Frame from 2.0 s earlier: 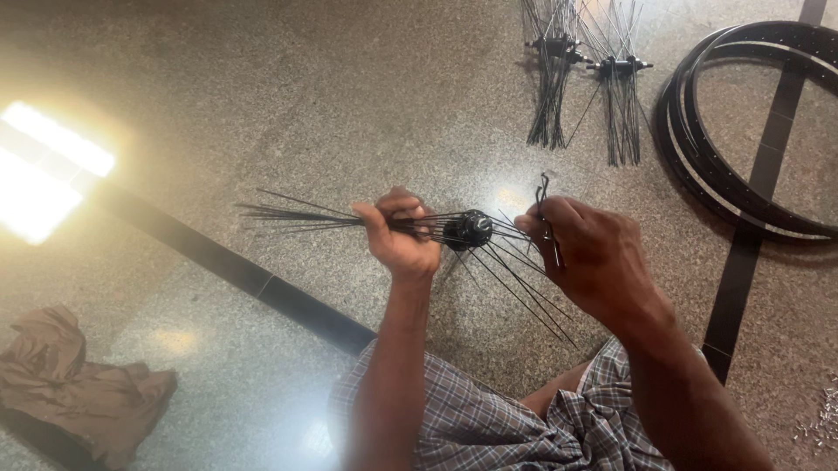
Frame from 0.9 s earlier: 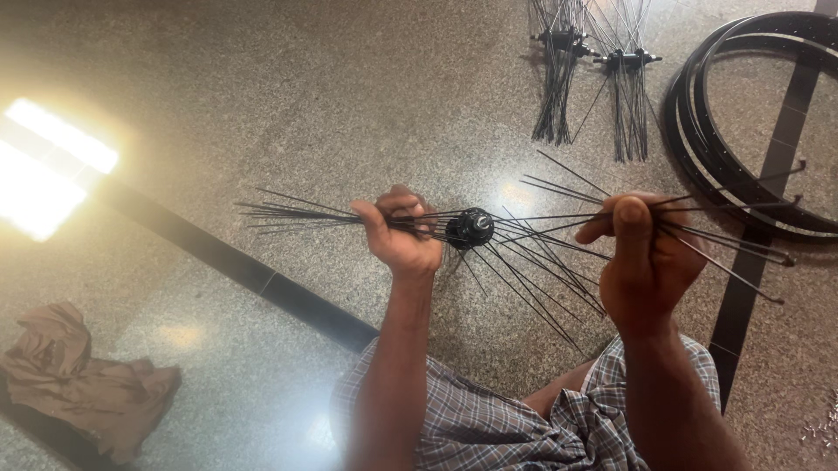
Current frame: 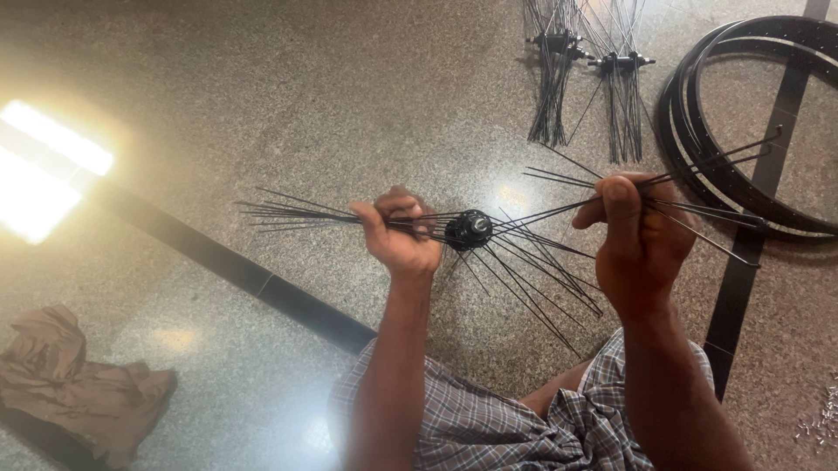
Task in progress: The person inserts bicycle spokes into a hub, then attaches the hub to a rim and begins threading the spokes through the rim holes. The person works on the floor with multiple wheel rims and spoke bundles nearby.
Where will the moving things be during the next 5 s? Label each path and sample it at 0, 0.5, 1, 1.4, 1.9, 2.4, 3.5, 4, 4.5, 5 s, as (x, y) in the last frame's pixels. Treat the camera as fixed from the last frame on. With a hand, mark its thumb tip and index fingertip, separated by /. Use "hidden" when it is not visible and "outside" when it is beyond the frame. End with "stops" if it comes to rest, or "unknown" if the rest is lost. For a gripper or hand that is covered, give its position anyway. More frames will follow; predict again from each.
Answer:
black bicycle hub with spokes: (469, 230) (471, 233) (471, 236) (473, 231) (472, 233) (470, 229) (466, 236) (469, 232) (471, 242) (474, 247)
bunch of loose black spokes: (642, 196) (551, 216) (595, 237) (556, 261) (589, 242) (642, 278) (552, 244) (607, 248) (630, 288) (549, 270)
right hand: (623, 182)/(604, 189) (526, 223)/(524, 223) (563, 226)/(555, 214) (533, 252)/(528, 239) (562, 236)/(552, 223) (620, 272)/(600, 248) (511, 236)/(502, 237) (586, 248)/(576, 236) (600, 263)/(589, 251) (521, 265)/(515, 252)

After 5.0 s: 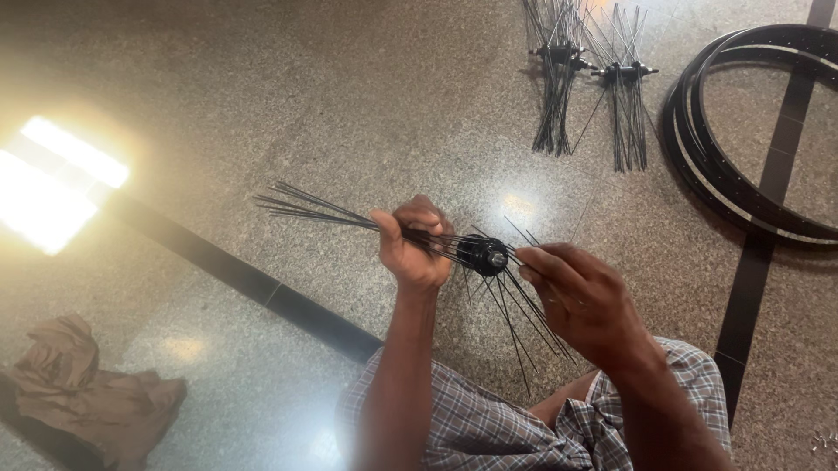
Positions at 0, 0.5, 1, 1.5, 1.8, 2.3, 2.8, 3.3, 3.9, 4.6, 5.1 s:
black bicycle hub with spokes: (482, 255) (482, 254) (482, 248) (481, 246) (479, 244) (473, 240) (476, 240) stops
bunch of loose black spokes: (557, 277) (570, 258) (687, 312) (653, 301) (638, 292) (607, 247) (519, 244) hidden hidden hidden hidden
bunch of loose black spokes: (526, 237) (526, 237) (526, 237) (526, 237) (526, 237) (526, 237) (526, 237) (526, 237) (552, 262) (639, 199) (589, 215)
left hand: (372, 217)/(428, 226) (371, 215)/(429, 223) (371, 213)/(427, 219) (365, 222)/(425, 217) (362, 226)/(422, 218) (360, 228)/(414, 214) (374, 224)/(416, 214) stops
right hand: (529, 272)/(523, 260) (563, 257)/(566, 234) (680, 324)/(680, 291) (618, 289)/(628, 268) (606, 279)/(610, 264) (574, 247)/(559, 240) (532, 232)/(540, 196) (586, 222)/(588, 236) (551, 268)/(546, 264) (601, 241)/(591, 240) (578, 256)/(577, 237)

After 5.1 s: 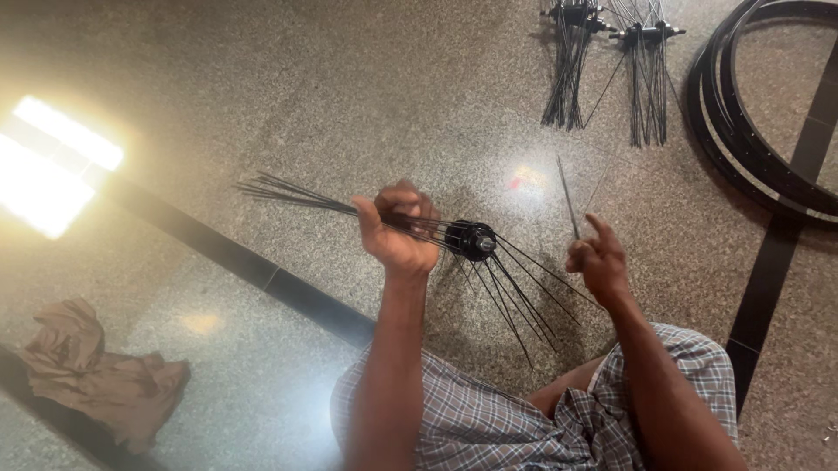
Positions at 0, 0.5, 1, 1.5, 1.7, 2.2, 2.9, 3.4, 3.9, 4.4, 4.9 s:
black bicycle hub with spokes: (470, 239) (473, 244) (473, 241) (473, 238) (473, 238) (471, 237) (472, 237) (472, 238) (475, 238) (476, 240) (480, 275)
bunch of loose black spokes: (572, 216) hidden (564, 322) (530, 328) (529, 328) (512, 332) (495, 327) (464, 336) (438, 288) hidden hidden
left hand: (352, 204)/(409, 204) (356, 204)/(414, 206) (366, 204)/(419, 205) (366, 203)/(418, 203) (367, 202)/(419, 204) (366, 204)/(418, 204) (367, 204)/(420, 205) (366, 204)/(418, 204) (369, 205)/(422, 205) (370, 202)/(422, 205) (411, 213)/(459, 229)
right hand: (584, 244)/(583, 224) (630, 252)/(622, 241) (644, 322)/(630, 296) (625, 312)/(612, 295) (621, 316)/(606, 299) (612, 313)/(596, 297) (612, 298)/(601, 279) (608, 281)/(593, 268) (574, 278)/(588, 245) (529, 266)/(516, 235) (505, 227)/(494, 222)

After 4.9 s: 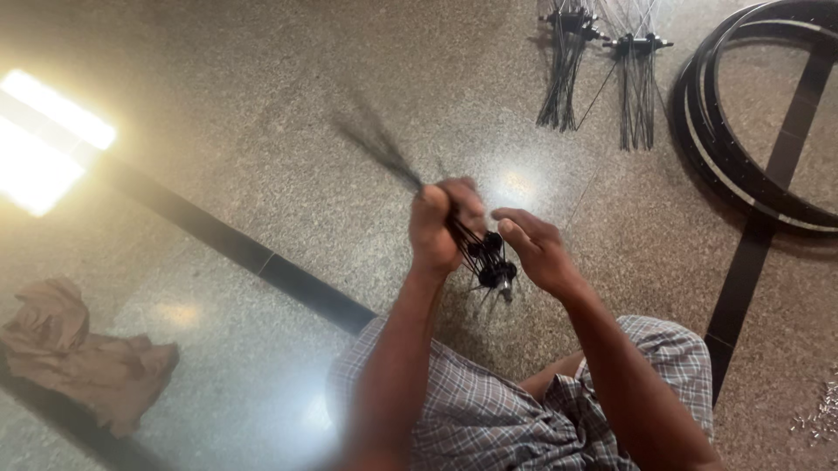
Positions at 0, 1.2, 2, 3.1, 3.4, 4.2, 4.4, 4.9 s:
black bicycle hub with spokes: (490, 260) (558, 307) (583, 281) (576, 286) (580, 289) (566, 289) (560, 292) (598, 257)
left hand: (425, 195)/(471, 214) (675, 209)/(639, 211) (554, 247)/(540, 271) (529, 265)/(529, 261) (540, 240)/(530, 255) (571, 289)/(556, 213) (576, 263)/(566, 223) (630, 182)/(614, 180)
right hand: (511, 220)/(499, 216) (546, 275)/(542, 242) (686, 227)/(648, 235) (702, 240)/(650, 240) (668, 229)/(617, 229) (615, 242)/(576, 221) (578, 232)/(549, 220) (635, 199)/(644, 187)

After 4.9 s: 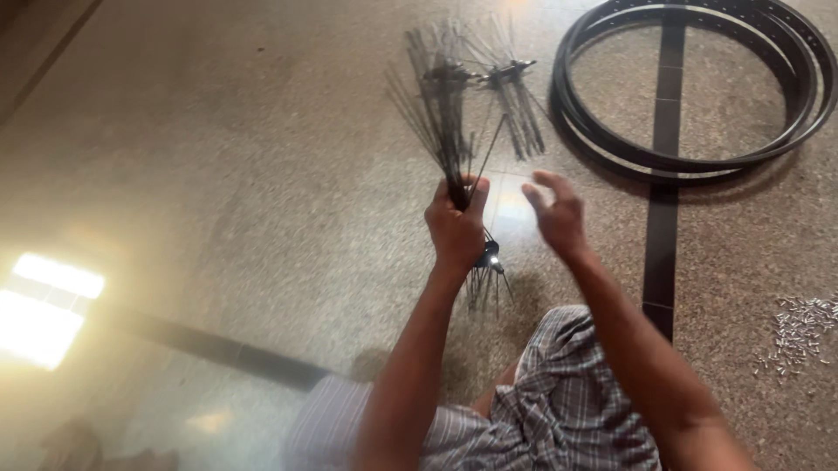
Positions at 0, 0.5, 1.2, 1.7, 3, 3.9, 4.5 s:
black bicycle hub with spokes: (484, 253) (510, 194) (421, 285) (322, 342) (316, 331) (367, 305) (388, 289)
black bicycle wheel rim: (691, 81) (691, 69) (582, 177) (452, 221) (387, 246) (412, 260) (412, 260)
left hand: (483, 182)/(474, 184) (489, 167)/(484, 172) (404, 223)/(404, 225) (322, 263)/(326, 265) (347, 253)/(346, 250) (379, 222)/(382, 231) (380, 200)/(384, 218)
right hand: (524, 188)/(533, 173) (624, 166)/(632, 135) (499, 265)/(493, 258) (439, 333)/(436, 326) (456, 330)/(455, 328) (416, 344)/(423, 282) (443, 287)/(394, 298)

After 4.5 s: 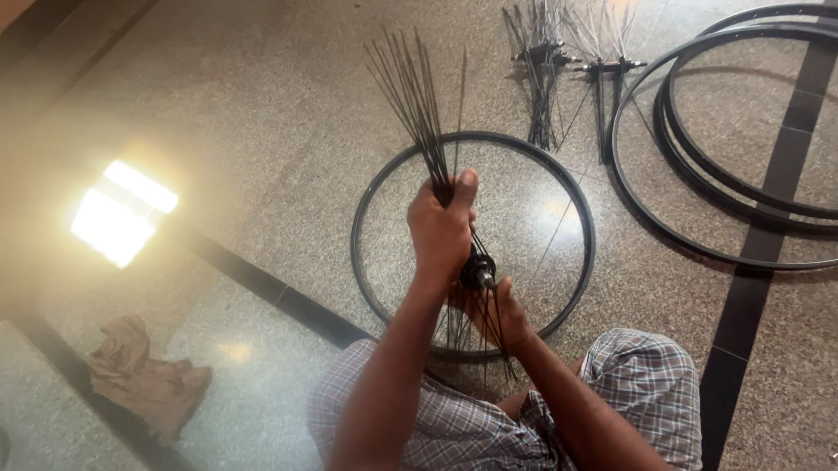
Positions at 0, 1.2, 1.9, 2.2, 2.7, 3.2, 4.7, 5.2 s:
black bicycle hub with spokes: (477, 270) (457, 218) (453, 228) (454, 226) (451, 212) (437, 207) stops
black bicycle wheel rim: (473, 245) (473, 245) (477, 239) (469, 231) (470, 230) (461, 168) (549, 177) (574, 201)
left hand: (471, 173)/(469, 192) (456, 202)/(428, 202) (377, 277)/(354, 283) (362, 271)/(346, 268) (343, 236)/(332, 218) (313, 144)/(306, 110) (318, 255)/(319, 259) (366, 256)/(372, 267)
right hand: (509, 275)/(451, 276) (476, 302)/(487, 264) (482, 300)/(496, 264) (489, 300)/(497, 264) (477, 288)/(492, 252) (592, 240)/(634, 234) (583, 243)/(562, 251) (583, 249)/(559, 253)

